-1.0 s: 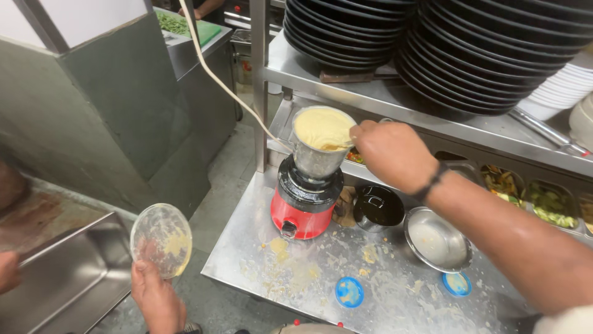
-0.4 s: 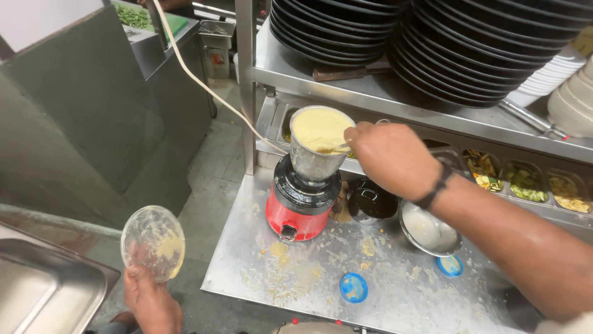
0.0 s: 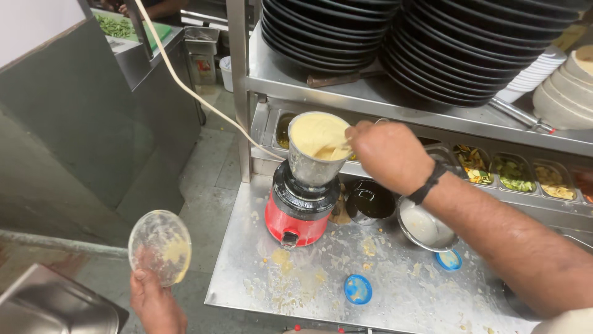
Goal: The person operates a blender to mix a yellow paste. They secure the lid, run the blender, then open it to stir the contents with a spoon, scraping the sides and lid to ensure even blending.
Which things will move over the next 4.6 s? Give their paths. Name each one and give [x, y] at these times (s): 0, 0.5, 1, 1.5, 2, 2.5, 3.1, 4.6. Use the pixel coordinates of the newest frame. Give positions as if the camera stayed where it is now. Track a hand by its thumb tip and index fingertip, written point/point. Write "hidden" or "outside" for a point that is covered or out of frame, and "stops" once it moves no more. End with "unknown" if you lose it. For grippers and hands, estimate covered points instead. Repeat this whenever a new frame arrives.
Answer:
clear round blender lid: [160, 248] [167, 233] [161, 230] [161, 237] [167, 233] [158, 241] [153, 245] [175, 201]
metal spoon: [339, 147] [346, 143] [331, 141] [357, 140] [337, 145] [340, 146] [327, 123] [358, 135]
left hand: [141, 269]/[145, 251] [141, 253]/[147, 235] [141, 250]/[148, 232] [134, 260]/[139, 240] [142, 256]/[152, 239] [131, 267]/[142, 246] [131, 265]/[140, 245] [152, 224]/[156, 201]
right hand: [367, 147]/[362, 142] [373, 146]/[365, 139] [359, 143]/[351, 138] [387, 145]/[380, 141] [353, 151]/[342, 143] [357, 146]/[350, 142] [356, 126]/[349, 121] [373, 143]/[366, 133]

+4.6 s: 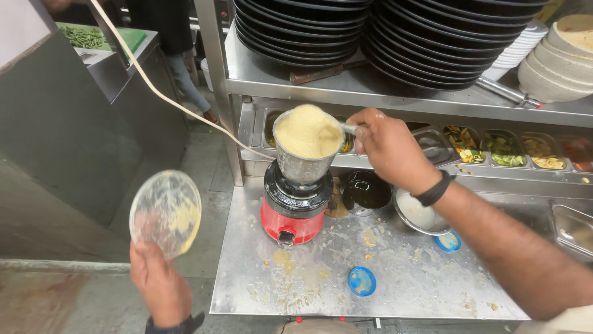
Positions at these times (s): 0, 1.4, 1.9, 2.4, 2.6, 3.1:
clear round blender lid: [166, 214] [312, 96] [315, 120] [324, 132] [315, 134] [317, 127]
metal spoon: [347, 128] [360, 132] [427, 194] [425, 278] [420, 272] [420, 272]
left hand: [143, 241]/[146, 216] [299, 114]/[306, 88] [311, 156]/[325, 129] [311, 164]/[320, 141] [306, 168]/[315, 145] [312, 162]/[324, 130]
right hand: [362, 135]/[355, 126] [380, 159]/[372, 145] [439, 230]/[438, 213] [432, 303]/[429, 290] [433, 291]/[445, 282] [272, 233]/[270, 240]

